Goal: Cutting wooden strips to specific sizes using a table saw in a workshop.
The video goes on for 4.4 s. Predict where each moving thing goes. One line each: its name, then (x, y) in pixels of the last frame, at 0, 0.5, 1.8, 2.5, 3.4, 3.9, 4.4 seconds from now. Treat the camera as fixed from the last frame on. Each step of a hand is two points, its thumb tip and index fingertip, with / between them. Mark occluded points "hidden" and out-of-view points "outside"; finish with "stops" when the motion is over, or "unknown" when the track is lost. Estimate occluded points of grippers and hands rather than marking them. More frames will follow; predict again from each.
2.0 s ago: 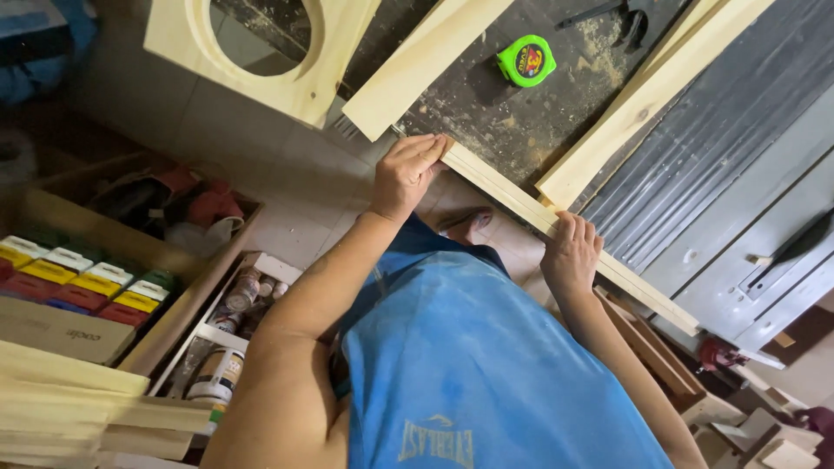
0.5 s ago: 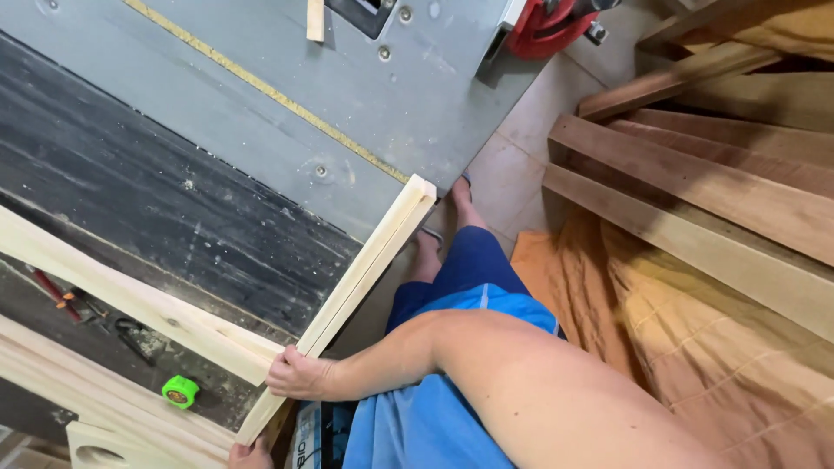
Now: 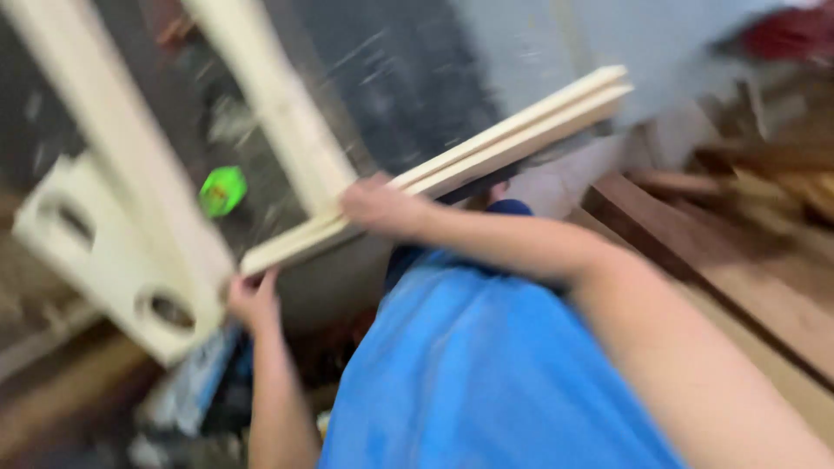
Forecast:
pale wooden strip with a knot: (439, 181) (416, 164) outside outside outside outside outside
pale wooden strip: (434, 165) (362, 183) (367, 120) (441, 141) (441, 141) hidden hidden
red miter gauge with metal fence: (788, 33) (788, 33) (788, 33) (788, 33) (788, 33) (788, 33) outside
left hand: (277, 264)/(259, 268) (286, 265)/(251, 260) (411, 223)/(372, 238) (688, 138)/(683, 138) (686, 30)/outside outside outside
right hand: (359, 208)/(345, 199) (397, 208)/(346, 188) outside outside outside outside outside

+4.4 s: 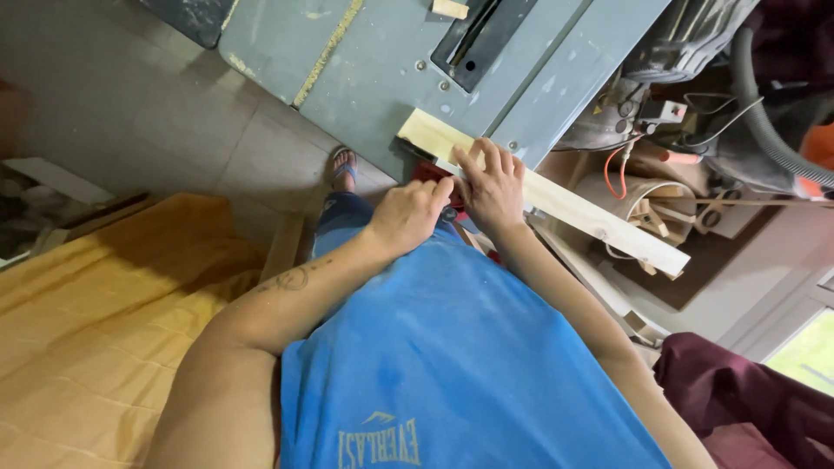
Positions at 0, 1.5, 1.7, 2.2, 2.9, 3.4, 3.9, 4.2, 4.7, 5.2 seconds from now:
pale wooden strip with a knot: (545, 194) (589, 131) (590, 129) (592, 129) (598, 126) (603, 121) (609, 114) (612, 111) (621, 101) (626, 96)
red miter gauge with metal fence: (439, 182) (476, 123) (476, 121) (477, 120) (481, 112) (484, 107) (490, 99) (492, 94) (499, 85) (505, 78)
left hand: (444, 206)/(448, 191) (503, 163)/(489, 151) (504, 162)/(489, 150) (508, 160)/(490, 148) (507, 150)/(494, 142) (516, 151)/(498, 138) (516, 138)/(503, 132) (519, 133)/(507, 125) (524, 123)/(514, 117) (530, 116)/(519, 107)
right hand: (447, 178)/(456, 151) (477, 109)/(496, 77) (477, 108)/(498, 77) (479, 107)/(501, 77) (483, 102)/(505, 72) (486, 97)/(508, 68) (491, 90)/(514, 61) (494, 86)/(517, 55) (500, 76)/(523, 47) (503, 70)/(528, 40)

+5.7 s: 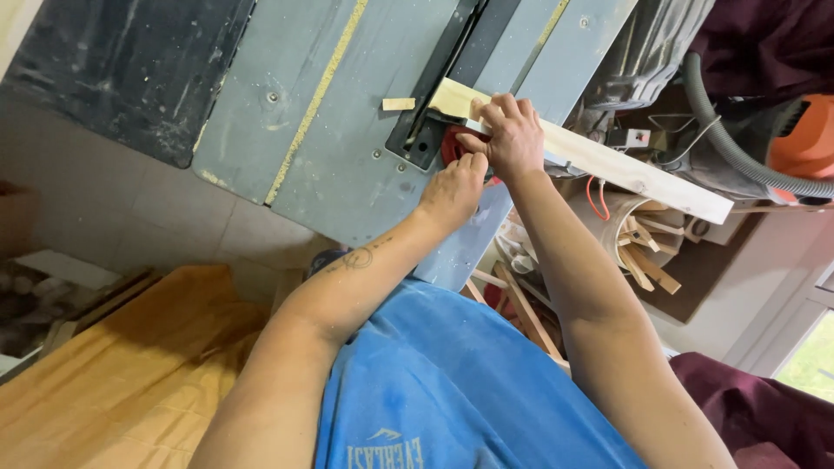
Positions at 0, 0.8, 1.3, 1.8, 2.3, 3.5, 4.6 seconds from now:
pale wooden strip with a knot: (579, 151) (533, 254) (308, 199) outside outside hidden outside
red miter gauge with metal fence: (461, 147) (443, 261) (369, 276) stops
left hand: (497, 184)/(477, 171) (447, 262)/(417, 232) (319, 308)/(312, 277) (2, 294)/outside outside outside outside
right hand: (460, 136)/(480, 110) (490, 239)/(512, 230) (357, 274)/(388, 266) outside unknown

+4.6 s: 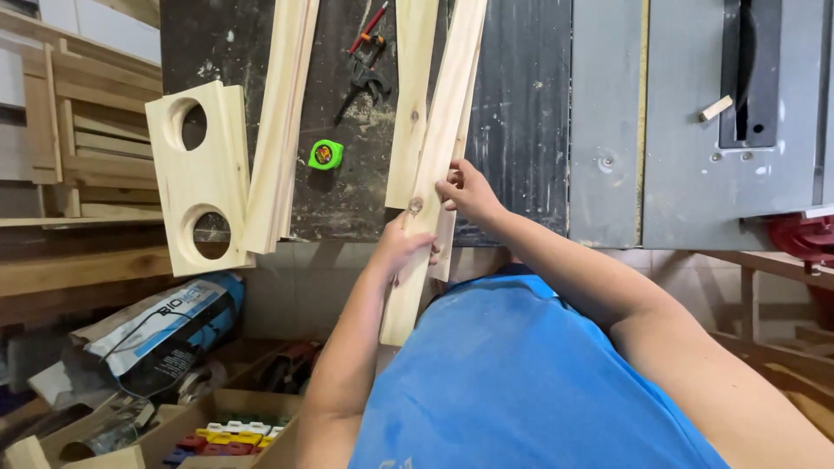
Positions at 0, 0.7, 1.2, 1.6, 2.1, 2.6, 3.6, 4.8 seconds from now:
pale wooden strip with a knot: (437, 150) (447, 130) (442, 150) (379, 182) (385, 245) (443, 183) (453, 190) (441, 182)
pale wooden strip: (457, 156) (457, 156) (457, 156) (457, 156) (457, 156) (456, 176) (454, 198) (438, 192)
left hand: (444, 240)/(431, 221) (450, 210)/(425, 180) (443, 196)/(419, 174) (409, 214)/(361, 183) (288, 376)/(291, 317) (452, 245)/(422, 219) (456, 285)/(422, 252) (432, 294)/(404, 262)
right hand: (437, 180)/(444, 166) (448, 186)/(458, 163) (470, 189)/(462, 176) (356, 196)/(340, 178) (438, 155)/(401, 160) (454, 158)/(419, 153) (474, 156)/(439, 156) (450, 187)/(423, 185)

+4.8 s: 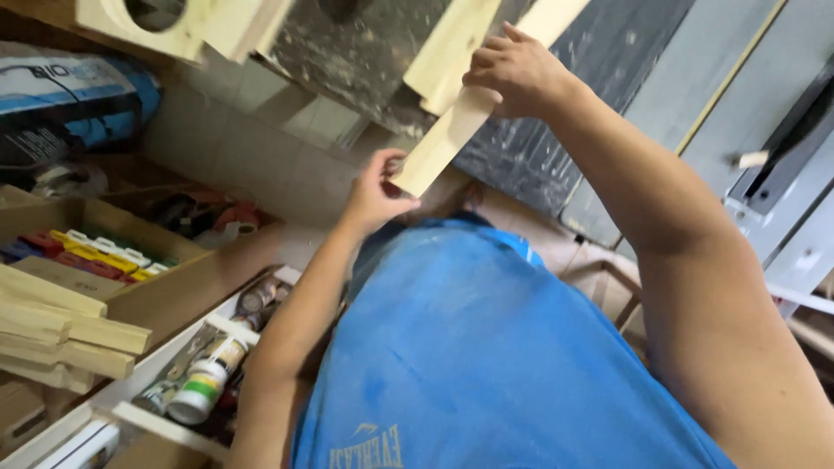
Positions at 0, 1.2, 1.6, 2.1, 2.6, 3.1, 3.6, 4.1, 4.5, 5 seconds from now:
pale wooden strip with a knot: (490, 89) hidden outside outside outside hidden hidden hidden hidden outside
pale wooden strip: (494, 96) outside outside outside outside outside outside outside outside outside
left hand: (418, 205)/(405, 157) outside outside outside outside outside outside outside outside outside
right hand: (491, 101)/(465, 81) outside outside outside unknown

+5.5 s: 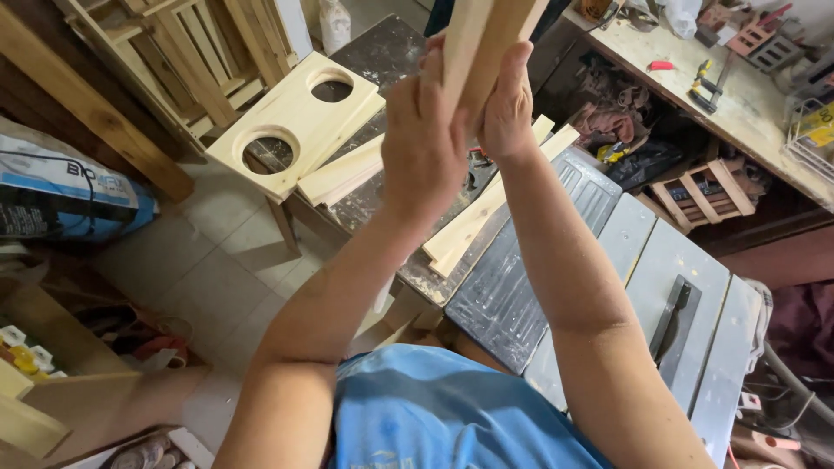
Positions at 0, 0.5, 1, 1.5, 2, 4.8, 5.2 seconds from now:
pale wooden strip with a knot: (495, 59) (528, 36) (511, 39) (495, 41) (479, 43) (400, 222) (479, 222)
pale wooden strip: (461, 65) (489, 63) (455, 259) (440, 251) (442, 86) (394, 210) (474, 217)
left hand: (462, 98)/(432, 57) (494, 111)/(468, 56) (497, 134)/(460, 89) (479, 208)/(442, 170) (471, 135)/(413, 84) (304, 261)/(236, 189) (410, 328)/(391, 269)
right hand: (530, 53)/(439, 47) (535, 54)/(433, 75) (501, 124)/(438, 131) (490, 208)/(432, 215) (492, 62)/(398, 86) (407, 238)/(417, 206) (450, 247)/(435, 228)

